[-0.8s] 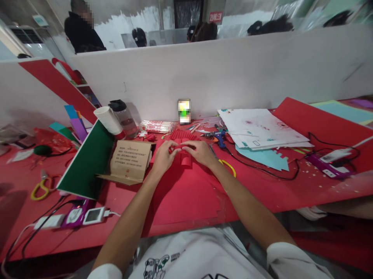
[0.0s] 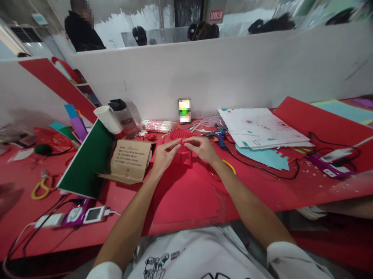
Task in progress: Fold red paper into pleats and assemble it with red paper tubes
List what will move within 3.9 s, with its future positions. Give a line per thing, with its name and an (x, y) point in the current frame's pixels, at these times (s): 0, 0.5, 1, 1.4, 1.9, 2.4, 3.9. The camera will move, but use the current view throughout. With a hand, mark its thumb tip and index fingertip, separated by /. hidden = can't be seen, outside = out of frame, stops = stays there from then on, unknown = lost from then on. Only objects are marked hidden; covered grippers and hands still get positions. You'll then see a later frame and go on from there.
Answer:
left hand: (180, 145)/(182, 142) (179, 148)/(178, 148) (183, 148)/(181, 149) (184, 149)/(180, 147) (184, 151)/(180, 147) (181, 148)/(178, 145) (180, 147)/(181, 150)

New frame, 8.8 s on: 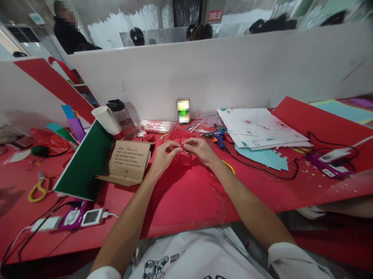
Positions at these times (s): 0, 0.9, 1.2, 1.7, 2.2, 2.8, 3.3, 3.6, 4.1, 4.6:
pleated red paper strip: (181, 146) (180, 146) (179, 149) (182, 149) (180, 146) (178, 138) (177, 136) (176, 135) (180, 141) (188, 146)
left hand: (180, 148)/(180, 148) (178, 146)/(177, 145) (181, 149)/(179, 151) (180, 150)/(181, 149) (182, 150)/(180, 148) (167, 139)/(164, 140) (157, 136)/(154, 139) (153, 134)/(149, 139) unknown
right hand: (183, 147)/(182, 145) (182, 146)/(183, 144) (180, 150)/(180, 149) (184, 148)/(183, 149) (181, 146)/(181, 144) (191, 141)/(190, 136) (198, 138)/(197, 133) (201, 136)/(200, 132) (197, 138)/(194, 134) (200, 136)/(198, 131)

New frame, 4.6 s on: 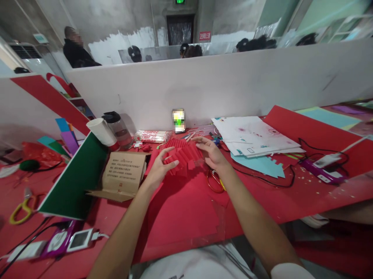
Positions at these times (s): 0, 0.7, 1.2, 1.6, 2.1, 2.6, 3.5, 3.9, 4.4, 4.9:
pleated red paper strip: (184, 156) (178, 159) (175, 158) (176, 158) hidden hidden (205, 183) (205, 182) hidden hidden
long red paper strip: hidden hidden hidden hidden hidden hidden (233, 179) (234, 165) (209, 130) (198, 168)
left hand: (180, 162)/(175, 148) (178, 160)/(178, 157) (178, 159)/(172, 150) (172, 160)/(170, 152) (170, 163)/(173, 151) (174, 174)/(187, 163) (208, 194)/(206, 188) (209, 194)/(207, 187) (220, 211)/(224, 193) (175, 153)/(178, 147)
right hand: (195, 146)/(193, 141) (185, 157)/(179, 152) (180, 154)/(178, 151) (180, 158)/(177, 151) (189, 149)/(194, 139) (202, 147)/(198, 146) (221, 162)/(213, 159) (226, 142)/(213, 138) (203, 116)/(198, 115) (187, 153)/(187, 136)

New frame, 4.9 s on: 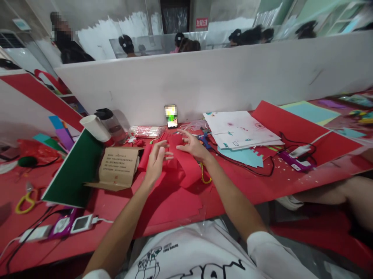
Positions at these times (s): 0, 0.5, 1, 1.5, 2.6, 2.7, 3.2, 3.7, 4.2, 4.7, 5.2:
long red paper strip: (185, 160) (183, 168) (180, 168) (178, 170) (179, 173) (179, 173) (178, 173) (179, 173) (176, 170) stops
left hand: (163, 147)/(167, 142) (174, 150)/(171, 150) (171, 149)/(171, 150) (172, 151)/(172, 150) (173, 153)/(172, 155) (172, 153)/(172, 155) (171, 153)/(169, 157) (173, 152)/(171, 155) (169, 148)/(169, 149) stops
right hand: (175, 148)/(175, 132) (175, 152)/(175, 149) (177, 149)/(174, 149) (175, 150)/(173, 150) (173, 153)/(172, 154) (173, 153)/(173, 153) (173, 152)/(173, 153) (174, 151)/(170, 150) stops

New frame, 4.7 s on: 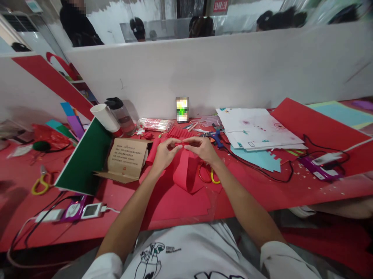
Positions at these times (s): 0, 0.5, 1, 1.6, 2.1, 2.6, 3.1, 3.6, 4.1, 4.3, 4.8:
long red paper strip: (185, 167) (186, 167) (188, 170) (190, 171) (190, 169) (190, 170) (191, 171) (189, 169) (195, 168) (196, 168) (188, 171)
left hand: (182, 145)/(181, 143) (181, 144)/(182, 145) (183, 148)/(181, 151) (180, 147)/(179, 150) (182, 147)/(180, 146) (181, 146)/(182, 146) (183, 148)/(181, 151) (181, 147)/(182, 146) stops

